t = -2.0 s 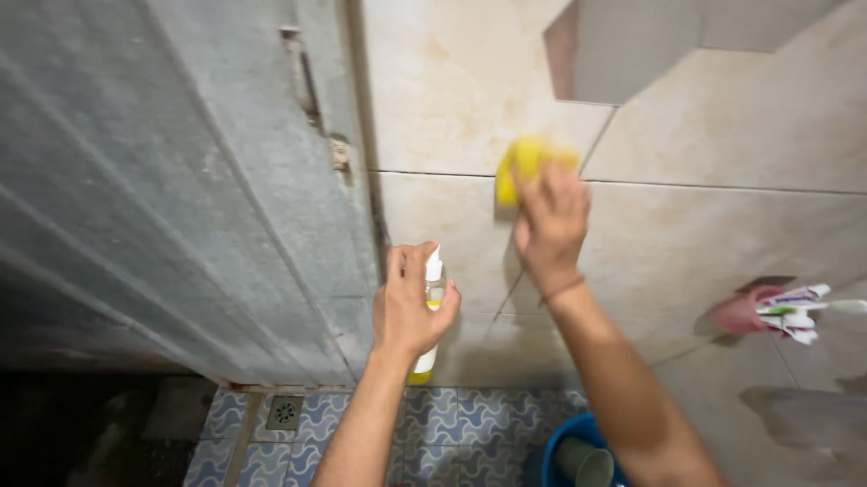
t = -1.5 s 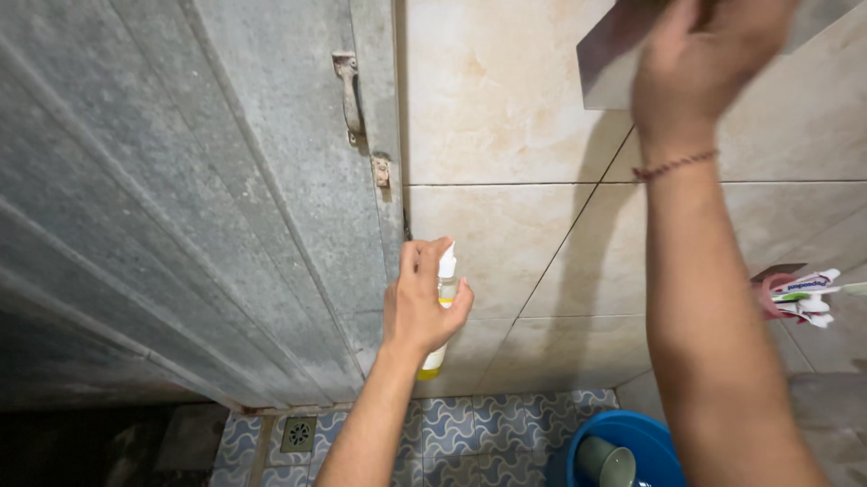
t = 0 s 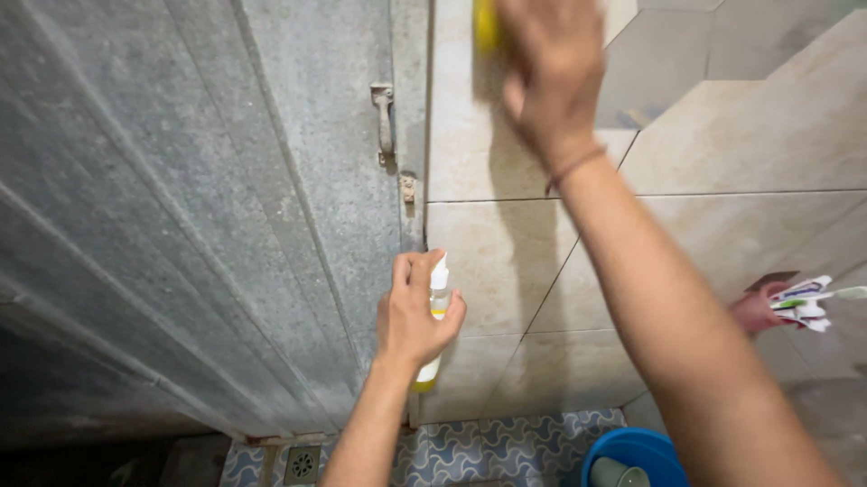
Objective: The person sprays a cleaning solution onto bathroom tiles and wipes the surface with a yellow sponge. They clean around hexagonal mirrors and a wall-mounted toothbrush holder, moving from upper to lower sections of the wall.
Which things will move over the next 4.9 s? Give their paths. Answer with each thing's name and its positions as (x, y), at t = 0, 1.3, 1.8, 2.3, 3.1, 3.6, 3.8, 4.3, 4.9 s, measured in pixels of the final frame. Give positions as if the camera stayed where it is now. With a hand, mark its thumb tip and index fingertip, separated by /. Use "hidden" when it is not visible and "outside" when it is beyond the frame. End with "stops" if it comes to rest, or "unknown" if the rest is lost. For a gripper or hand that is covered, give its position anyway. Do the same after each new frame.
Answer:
small spray bottle with yellow liquid: (435, 321) (430, 298) (456, 304) (452, 314) (438, 324) (412, 318) (426, 316) (490, 302) (543, 241)
yellow sponge: (493, 24) outside (495, 246) (519, 174) outside (536, 8) (516, 35) (578, 127) outside
left hand: (456, 293)/(438, 251) (454, 268)/(437, 224) (480, 277)/(466, 231) (474, 285)/(458, 242) (459, 292)/(438, 247) (433, 287)/(413, 241) (448, 285)/(431, 240) (517, 274)/(506, 226) (572, 211)/(566, 156)
right hand: (531, 67)/(513, 15) (556, 54)/outside (499, 259)/(476, 235) outside (600, 16)/outside unknown

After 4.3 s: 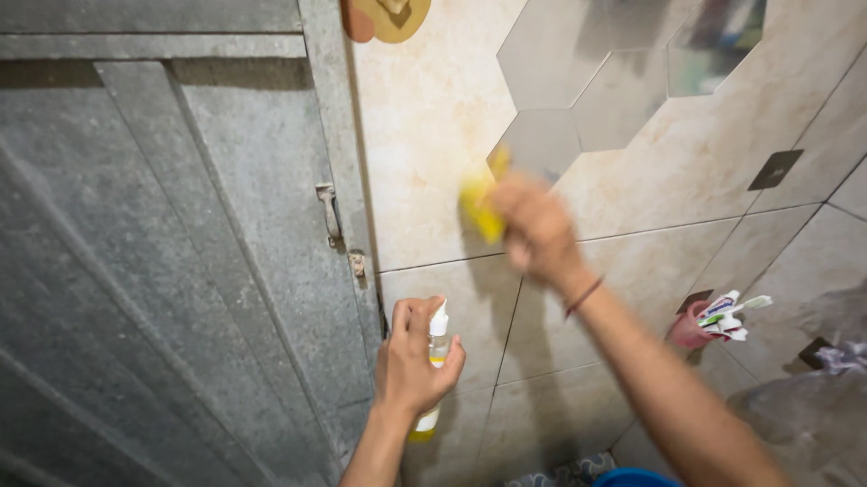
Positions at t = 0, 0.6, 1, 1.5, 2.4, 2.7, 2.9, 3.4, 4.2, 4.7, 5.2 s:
small spray bottle with yellow liquid: (435, 368) (468, 306) (497, 291) (512, 299) (529, 269) (539, 266) (543, 259) (536, 241) (579, 217) (562, 214) (583, 230)
yellow sponge: (484, 207) outside (537, 136) (526, 259) (605, 74) (563, 164) (561, 215) outside (590, 240) outside (638, 190)
left hand: (456, 338)/(438, 296) (489, 277)/(474, 234) (520, 265)/(506, 222) (533, 270)/(520, 226) (548, 244)/(540, 199) (561, 241)/(552, 197) (567, 232)/(557, 188) (560, 215)/(552, 166) (610, 192)/(609, 137) (590, 190)/(591, 135) (612, 209)/(615, 157)
right hand: (520, 222)/(494, 198) outside (549, 165)/(529, 130) (534, 267)/(514, 251) (611, 109)/(595, 56) (578, 199)/(556, 160) (556, 241)/(541, 222) outside (601, 255)/(582, 237) outside (650, 213)/(636, 187)

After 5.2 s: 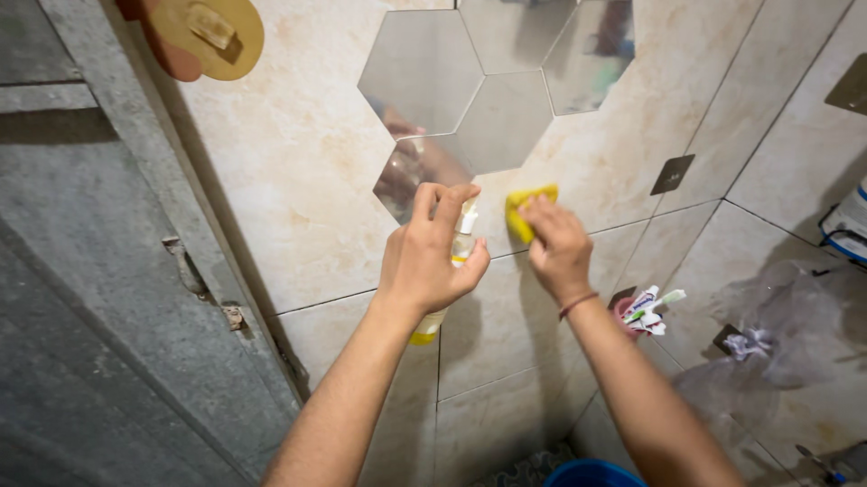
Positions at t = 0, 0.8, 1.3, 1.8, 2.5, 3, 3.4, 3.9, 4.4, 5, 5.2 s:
small spray bottle with yellow liquid: (452, 271) (448, 245) (473, 259) (465, 263) (429, 282) (410, 296) (372, 306) (366, 316) (346, 341) (334, 353) (315, 355)
yellow sponge: (528, 211) outside (582, 172) (585, 164) (492, 239) (480, 221) (427, 215) (425, 329) (416, 241) (406, 335) (359, 228)
left hand: (481, 244)/(472, 190) (476, 217)/(467, 163) (501, 233)/(494, 181) (493, 236)/(485, 184) (455, 256)/(442, 205) (434, 268)/(420, 220) (396, 277)/(379, 230) (389, 286)/(370, 240) (369, 307)/(349, 261) (358, 318)/(337, 272) (338, 320)/(312, 274)
right hand: (543, 233)/(524, 208) (638, 10)/outside (591, 197)/(580, 156) (613, 185)/(599, 143) (500, 257)/(484, 235) (510, 236)/(491, 207) (436, 233)/(419, 216) (437, 338)/(422, 331) (425, 249)/(410, 241) (426, 335)/(407, 328) (393, 256)/(362, 222)

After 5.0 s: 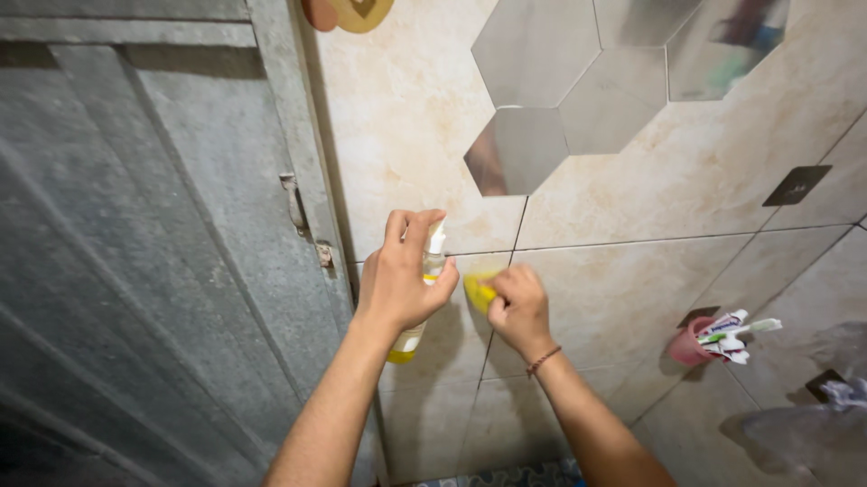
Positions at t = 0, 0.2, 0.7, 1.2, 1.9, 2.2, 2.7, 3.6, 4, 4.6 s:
small spray bottle with yellow liquid: (424, 287) (407, 286) (398, 293) (384, 289) (387, 290) (386, 286) (404, 288) (442, 285) (474, 277) (492, 276)
yellow sponge: (482, 289) (469, 174) (448, 252) (456, 188) (449, 290) (476, 147) (488, 206) (561, 128) (551, 272) (639, 156)
left hand: (451, 261)/(441, 212) (432, 258)/(417, 210) (425, 265)/(408, 222) (407, 260)/(391, 215) (410, 264)/(396, 218) (409, 258)/(394, 212) (429, 261)/(414, 217) (467, 260)/(456, 214) (502, 254)/(497, 205) (519, 255)/(518, 206)
right hand: (501, 294)/(485, 283) (495, 207)/(476, 167) (451, 278)/(433, 256) (475, 228)/(464, 189) (461, 313)/(435, 293) (503, 187)/(469, 146) (495, 240)/(471, 208) (560, 164)/(546, 107) (564, 295)/(541, 260) (630, 191)/(637, 139)

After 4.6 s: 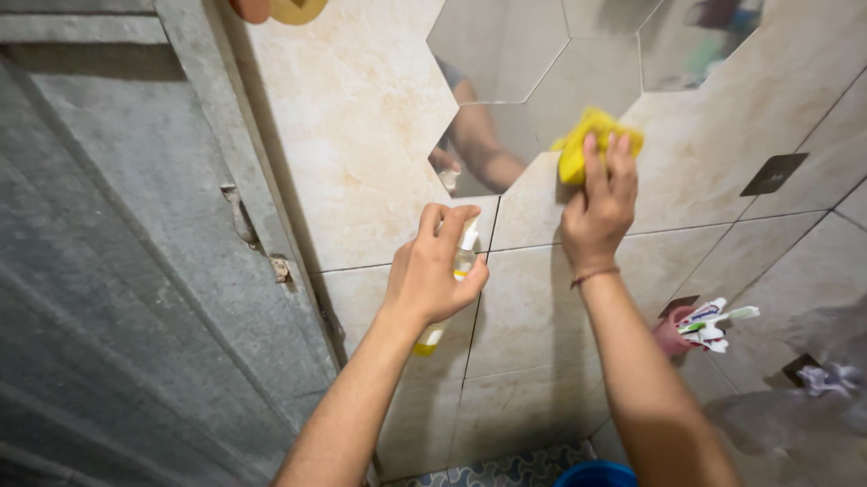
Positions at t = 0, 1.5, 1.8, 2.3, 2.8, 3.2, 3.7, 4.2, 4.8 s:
small spray bottle with yellow liquid: (452, 283) (532, 295) (534, 295) (534, 287) (527, 291) (514, 295) (477, 307) (475, 315) (415, 331)
yellow sponge: (593, 153) (643, 268) (638, 228) (629, 233) (729, 236) (568, 260) (598, 253) (570, 253) (524, 176)
left hand: (479, 260)/(474, 211) (560, 275)/(562, 231) (560, 280)/(562, 237) (557, 271)/(557, 230) (550, 274)/(549, 230) (539, 277)/(538, 234) (501, 286)/(497, 243) (500, 294)/(498, 249) (437, 306)/(426, 263)
right hand: (588, 188)/(590, 136) (632, 289)/(664, 263) (639, 227)/(661, 221) (627, 237)/(638, 244) (732, 232)/(741, 240) (572, 260)/(581, 263) (605, 250)/(615, 262) (569, 256)/(577, 257) (521, 208)/(525, 180)

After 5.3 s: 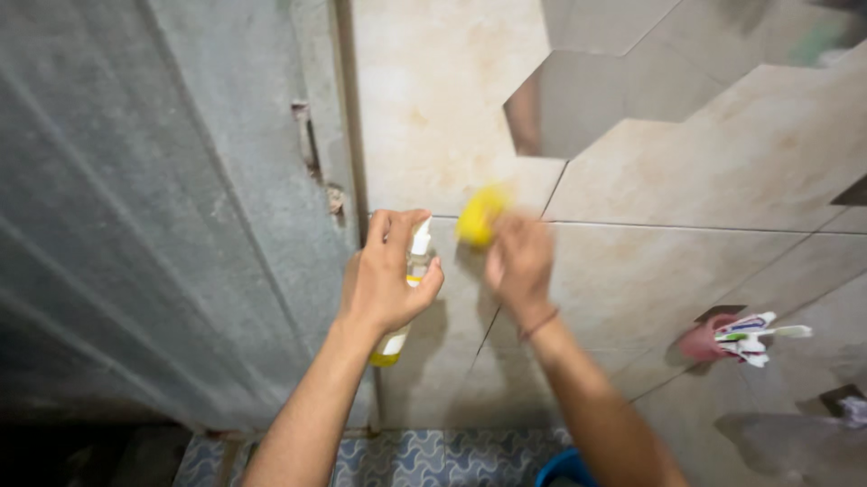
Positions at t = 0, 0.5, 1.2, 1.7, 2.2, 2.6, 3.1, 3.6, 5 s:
small spray bottle with yellow liquid: (408, 288) (342, 310) (305, 326) (301, 335) (354, 322) (369, 336) (379, 325) (399, 325) (479, 309)
yellow sponge: (484, 216) (396, 202) (364, 58) (368, 297) (446, 129) (432, 307) (468, 187) (451, 317) (655, 168)
left hand: (436, 261)/(424, 212) (367, 280)/(348, 234) (330, 296)/(309, 251) (326, 302)/(304, 259) (376, 295)/(361, 252) (391, 312)/(377, 272) (400, 302)/(387, 261) (422, 300)/(409, 261) (506, 287)/(497, 242)
right hand: (502, 239)/(491, 215) (399, 231)/(377, 211) (378, 99)/(333, 63) (381, 319)/(365, 306) (459, 170)/(432, 142) (443, 326)/(426, 310) (481, 215)/(461, 198) (458, 331)/(444, 316) (639, 207)/(654, 167)

